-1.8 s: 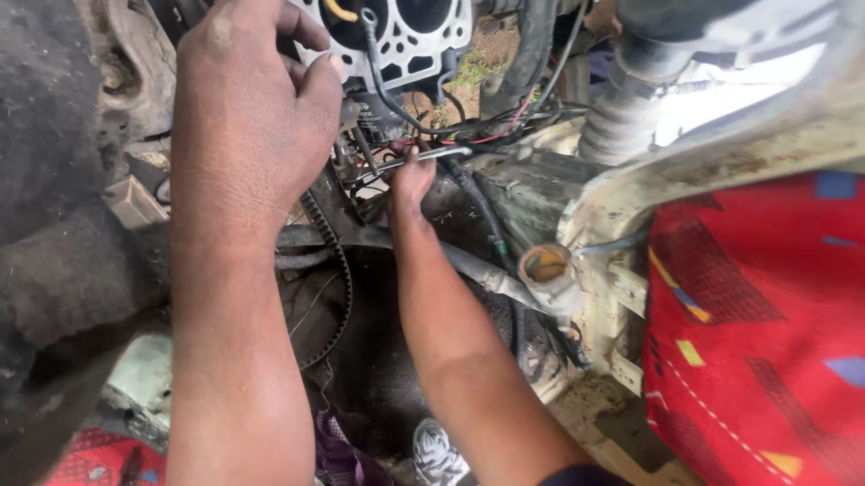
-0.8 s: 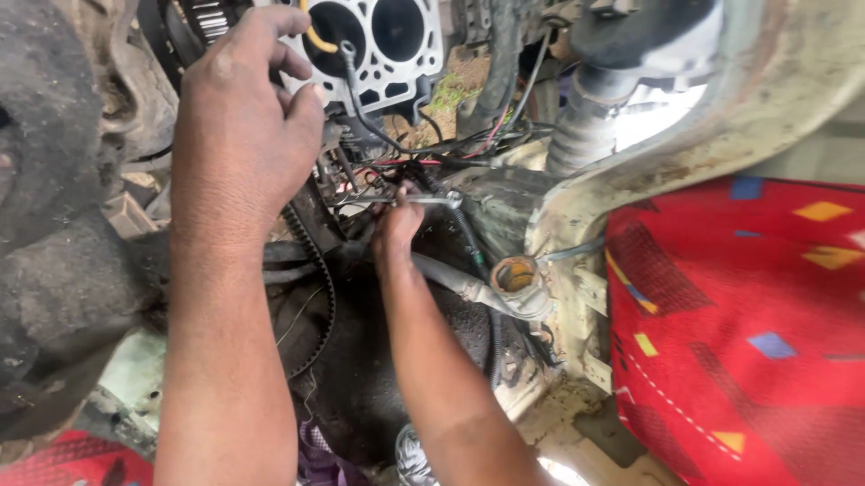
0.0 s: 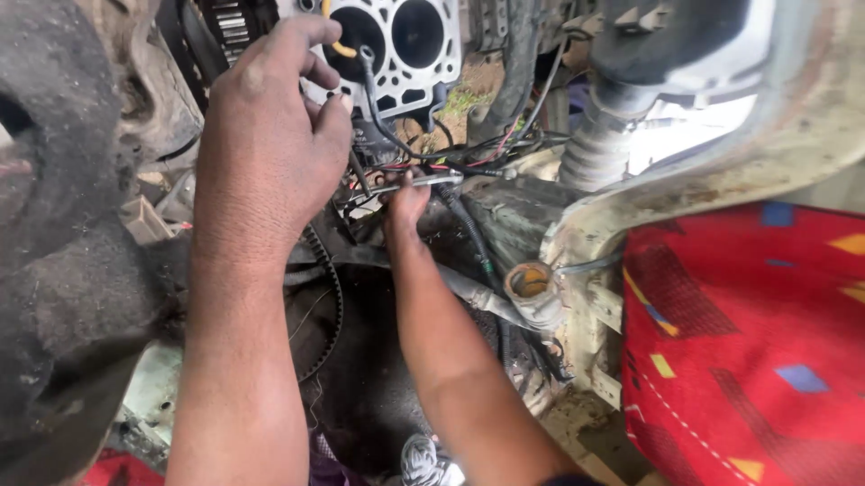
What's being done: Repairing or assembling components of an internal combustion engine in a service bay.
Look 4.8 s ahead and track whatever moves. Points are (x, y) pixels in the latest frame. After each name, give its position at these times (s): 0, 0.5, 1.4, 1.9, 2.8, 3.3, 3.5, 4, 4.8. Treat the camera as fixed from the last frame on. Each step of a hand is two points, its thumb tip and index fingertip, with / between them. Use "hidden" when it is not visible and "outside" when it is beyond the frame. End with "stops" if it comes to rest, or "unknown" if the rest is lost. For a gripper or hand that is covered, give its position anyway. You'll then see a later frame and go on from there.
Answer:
steel combination wrench: (406, 185) (409, 172) (409, 192) (398, 207) (403, 168) (403, 188) (402, 194) (395, 202) (404, 169)
left hand: (337, 103)/(330, 39) (337, 113)/(330, 49) (315, 103)/(318, 30) (308, 98)/(309, 30) (323, 85)/(313, 19) (307, 90)/(304, 20) (307, 87)/(301, 23) (304, 89)/(307, 25) (324, 93)/(317, 24)
right hand: (409, 170)/(408, 164) (409, 162)/(414, 157) (412, 182)/(413, 179) (398, 198)/(401, 194) (398, 160)/(395, 157) (408, 177)/(412, 173) (407, 187)/(411, 182) (396, 191)/(397, 190) (406, 156)/(403, 155)

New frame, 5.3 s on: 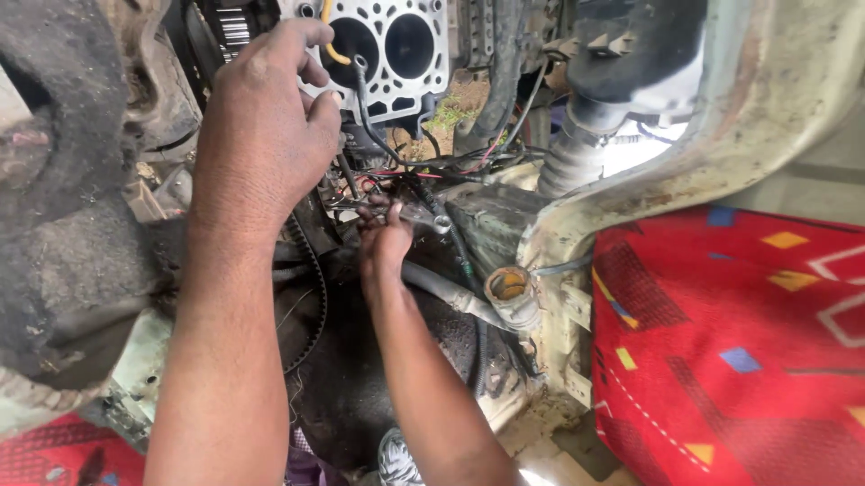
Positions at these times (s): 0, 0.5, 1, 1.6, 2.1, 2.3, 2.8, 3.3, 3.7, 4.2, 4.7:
steel combination wrench: (395, 215) (385, 207) (397, 171) (407, 196) (385, 219) (384, 209) (388, 183) (404, 200) (394, 212) (389, 213) (392, 193)
left hand: (324, 93)/(320, 33) (316, 86)/(315, 36) (325, 92)/(313, 68) (325, 88)/(313, 31) (311, 86)/(307, 37) (292, 79)/(280, 69) (288, 92)/(285, 75) (299, 82)/(290, 49) (274, 74)/(273, 32) (293, 66)/(277, 32) (287, 83)/(280, 31)
right hand: (401, 204)/(390, 195) (391, 196)/(381, 190) (404, 161)/(399, 166) (417, 183)/(403, 182) (392, 205)/(379, 201) (388, 197)/(377, 193) (393, 172)/(386, 170) (412, 187)/(399, 184) (402, 201)/(394, 194) (396, 203)/(387, 198) (398, 179)/(392, 175)

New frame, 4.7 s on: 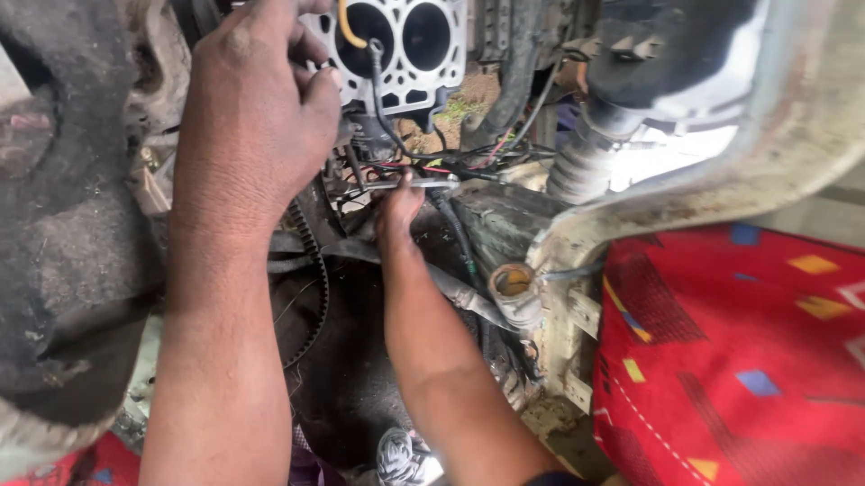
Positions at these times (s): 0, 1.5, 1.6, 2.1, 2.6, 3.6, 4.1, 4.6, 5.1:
steel combination wrench: (401, 185) (391, 208) (389, 204) (399, 195) (391, 194) (390, 166) (408, 180) (382, 199) (397, 198)
left hand: (322, 68)/(321, 11) (346, 50)/(321, 58) (336, 56)/(312, 58) (302, 54)/(292, 57) (310, 50)/(295, 57) (320, 73)/(315, 12) (321, 66)/(311, 55) (306, 44)/(298, 43) (284, 34)/(272, 30)
right hand: (409, 170)/(403, 166) (400, 198)/(392, 185) (399, 196)/(390, 185) (412, 185)/(394, 182) (399, 183)/(384, 178) (401, 157)/(399, 159) (411, 169)/(412, 164) (390, 190)/(383, 187) (411, 192)/(403, 188)

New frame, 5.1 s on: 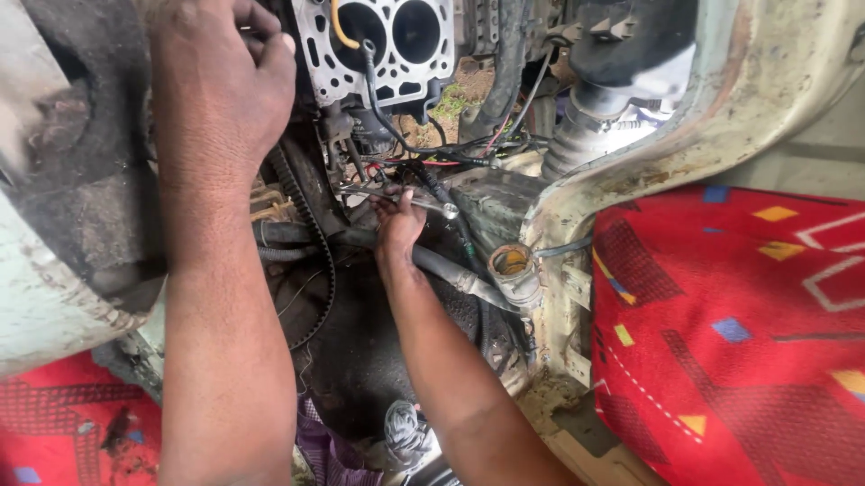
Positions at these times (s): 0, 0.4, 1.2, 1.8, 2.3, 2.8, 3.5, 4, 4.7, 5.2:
steel combination wrench: (399, 198) (400, 201) (400, 176) (416, 176) (403, 198) (408, 196) (404, 199) (400, 184) (400, 186) (396, 193)
left hand: (282, 44)/(272, 41) (262, 25)/(251, 22) (280, 51)/(267, 41) outside/(131, 21) outside/(80, 26) (73, 28)/(92, 46) outside/(207, 2) outside outside outside/(156, 0)
right hand: (411, 192)/(404, 188) (414, 192)/(400, 187) (409, 160)/(401, 160) (422, 159)/(418, 163) (424, 187)/(406, 184) (427, 186)/(405, 185) (413, 186)/(402, 183) (409, 174)/(401, 169) (405, 174)/(395, 176) (409, 183)/(396, 183)

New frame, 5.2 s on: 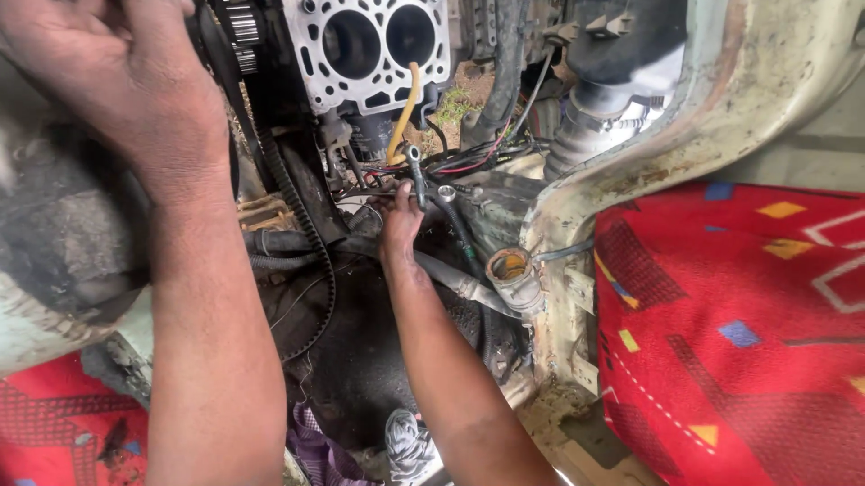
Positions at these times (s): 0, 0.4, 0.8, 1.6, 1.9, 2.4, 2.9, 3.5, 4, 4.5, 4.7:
steel combination wrench: (396, 194) (403, 194) (395, 207) (410, 186) (406, 187) (399, 194) (404, 212) (348, 215) (428, 216) (389, 218) (386, 220)
black cable with yellow end: (418, 175) (418, 175) (418, 175) (418, 175) (418, 175) (418, 175) (418, 175) (418, 175) (466, 196) (364, 233) (351, 279)
left hand: outside/(147, 8) outside/(120, 12) outside (185, 1)/(201, 44) outside/(175, 17) outside/(127, 9) (283, 34)/(274, 28) (371, 114)/(342, 65) (412, 121)/(405, 118) (339, 196)/(289, 172) (334, 248)/(313, 233)
right hand: (409, 184)/(396, 184) (419, 187)/(407, 186) (410, 196)/(396, 193) (419, 172)/(412, 172) (414, 172)/(410, 175) (406, 165)/(399, 164) (401, 188)/(383, 180) (350, 228)/(335, 230) (432, 212)/(398, 211) (391, 216)/(357, 209) (385, 220)/(353, 214)

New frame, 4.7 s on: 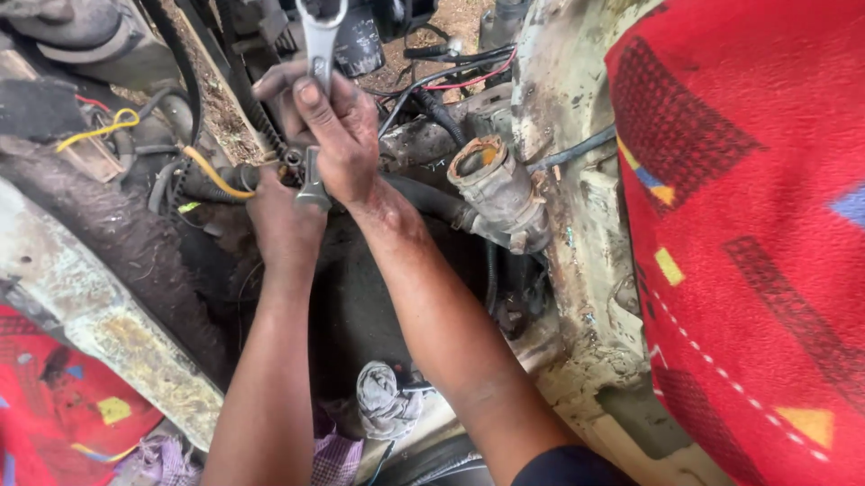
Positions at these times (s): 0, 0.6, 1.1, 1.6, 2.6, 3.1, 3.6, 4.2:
steel combination wrench: (318, 94) (299, 121) (316, 149) (279, 183) (188, 382) outside (431, 108) (435, 86)
black cable with yellow end: (264, 182) (243, 154) (308, 90) (482, 146) (579, 239) (567, 251) (581, 238) (581, 238)
left hand: (316, 180)/(291, 165) (284, 137)/(291, 141) (373, 156)/(372, 127) (509, 202)/(513, 170) (506, 238)/(548, 217) (496, 260)/(487, 213) (280, 115)/(271, 111) (291, 132)/(289, 138)
right hand: (310, 91)/(266, 91) (280, 111)/(244, 108) (307, 141)/(261, 148) (265, 208)/(226, 213) outside outside (420, 117)/(396, 108) (439, 79)/(412, 95)

